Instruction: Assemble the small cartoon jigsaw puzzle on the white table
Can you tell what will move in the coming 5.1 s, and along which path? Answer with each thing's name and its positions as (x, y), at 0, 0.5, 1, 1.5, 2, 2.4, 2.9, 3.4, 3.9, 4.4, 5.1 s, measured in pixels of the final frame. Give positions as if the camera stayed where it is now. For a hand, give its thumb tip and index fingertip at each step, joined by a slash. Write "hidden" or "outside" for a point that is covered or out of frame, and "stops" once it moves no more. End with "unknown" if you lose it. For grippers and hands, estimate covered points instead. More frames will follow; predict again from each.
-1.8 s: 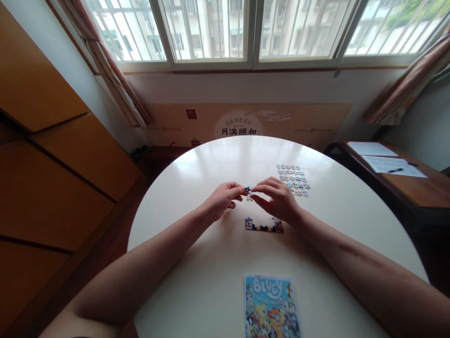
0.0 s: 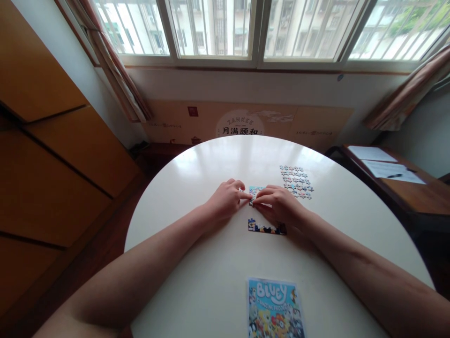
small jigsaw piece: (224, 206) (224, 206) (224, 206) (224, 206) (224, 206) (224, 206) (224, 206) (224, 206) (225, 206) (224, 205) (245, 204)
left hand: (250, 200)/(254, 201) (240, 193)/(253, 195) (209, 177)/(220, 181) (218, 188)/(226, 190) (216, 185)/(221, 189) (217, 181)/(224, 184) (219, 185)/(225, 187) (220, 206)/(228, 202) (223, 209)/(228, 209) (222, 210)/(227, 209) (245, 204)/(248, 201)
right hand: (255, 204)/(253, 208) (257, 204)/(252, 206) (267, 192)/(259, 192) (269, 192)/(261, 194) (271, 190)/(263, 192) (270, 190)/(263, 192) (269, 189)/(263, 191) (268, 189)/(262, 191) (268, 189)/(261, 191) (268, 189)/(261, 191) (264, 193)/(258, 195)

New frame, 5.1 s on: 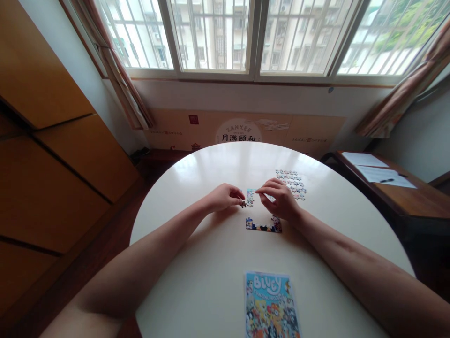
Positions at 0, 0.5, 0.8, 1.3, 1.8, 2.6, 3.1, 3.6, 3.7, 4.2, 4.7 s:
small jigsaw piece: (243, 205) (247, 197) (249, 197) (249, 198) (249, 201) (250, 211) (249, 204) (249, 206) (249, 206) (237, 213) (237, 212)
left hand: (243, 204)/(246, 202) (248, 198)/(245, 195) (248, 201)/(247, 196) (249, 203)/(246, 197) (247, 201)/(245, 199) (236, 198)/(248, 202) (245, 206)/(249, 202) (216, 183)/(219, 183) (216, 189)/(219, 189) (220, 199)/(226, 201) (228, 201)/(229, 201)
right hand: (261, 194)/(255, 195) (250, 207)/(249, 204) (252, 203)/(251, 205) (254, 202)/(255, 205) (255, 204)/(252, 206) (254, 211)/(251, 212) (254, 207)/(251, 200) (255, 203)/(251, 204) (253, 204)/(250, 207) (243, 212)/(241, 215) (265, 194)/(261, 196)

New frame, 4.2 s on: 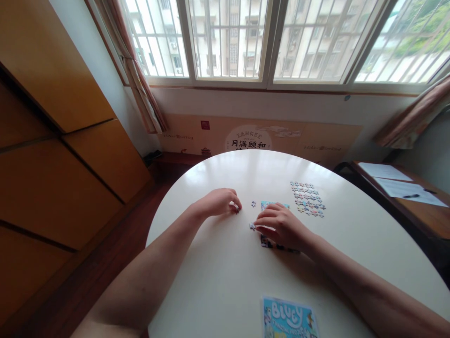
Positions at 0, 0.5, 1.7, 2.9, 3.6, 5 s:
small jigsaw piece: (236, 208) (247, 212) (264, 223) stops
left hand: (235, 210)/(240, 213) (244, 213)/(244, 214) (254, 210)/(263, 213) (245, 204)/(256, 207) (249, 228)/(254, 227) (252, 224)/(257, 223)
right hand: (259, 226)/(257, 229) (285, 210)/(280, 212) (269, 223)/(265, 225) (281, 218)/(274, 219) (276, 223)/(268, 221) (279, 223)/(271, 225)

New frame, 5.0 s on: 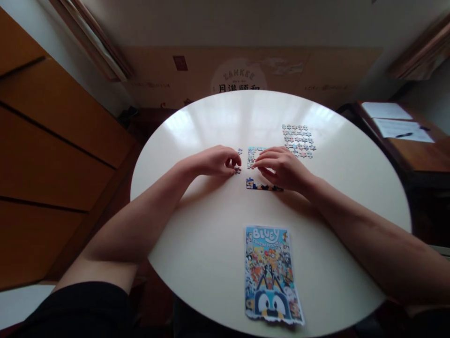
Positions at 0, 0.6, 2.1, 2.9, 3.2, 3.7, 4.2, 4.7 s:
small jigsaw piece: (238, 170) (237, 172) (247, 171) stops
left hand: (234, 172)/(239, 171) (236, 175)/(237, 172) (243, 167)/(244, 165) (241, 168)/(247, 171) (242, 168)/(247, 170) (226, 149)/(230, 146) (235, 154)/(238, 154) (234, 157)/(238, 159)
right hand: (261, 169)/(252, 171) (261, 167)/(254, 171) (253, 174)/(250, 177) (250, 174)/(246, 177) (254, 172)/(248, 173) (264, 164)/(261, 168) stops

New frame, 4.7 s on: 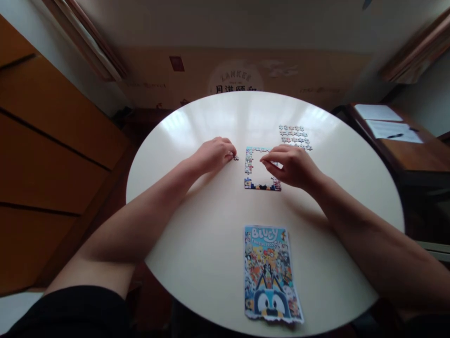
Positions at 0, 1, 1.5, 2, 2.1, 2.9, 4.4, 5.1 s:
small jigsaw piece: (236, 159) (248, 165) (246, 168) (247, 172) (246, 172) (245, 175) stops
left hand: (231, 157)/(235, 160) (248, 170)/(248, 166) (246, 172)/(247, 166) (242, 172)/(247, 173) (242, 172)/(247, 174) (243, 174)/(247, 175) (246, 174)/(246, 174) (247, 175)/(246, 174)
right hand: (266, 164)/(262, 168) (252, 170)/(248, 172) (250, 172)/(247, 175) (251, 178)/(247, 181) (250, 179)/(246, 182) (249, 179)/(246, 182) (255, 184)/(257, 187) (258, 186)/(258, 188)

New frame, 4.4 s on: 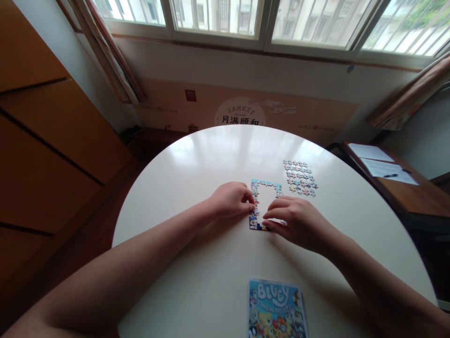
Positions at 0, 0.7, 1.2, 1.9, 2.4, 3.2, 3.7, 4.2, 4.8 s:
left hand: (254, 208)/(254, 208) (255, 209)/(253, 208) (252, 199)/(253, 199) (254, 209)/(259, 197) (249, 202)/(256, 191) (245, 216)/(236, 211) (245, 216)/(236, 210) (248, 212)/(236, 206) (250, 209)/(239, 205)
right hand: (265, 223)/(266, 226) (268, 225)/(267, 227) (268, 216)/(262, 218) (258, 215)/(254, 218) (267, 219)/(264, 222) (259, 232)/(259, 229) (259, 229)/(257, 225) (260, 228)/(258, 224) (259, 226)/(254, 221)

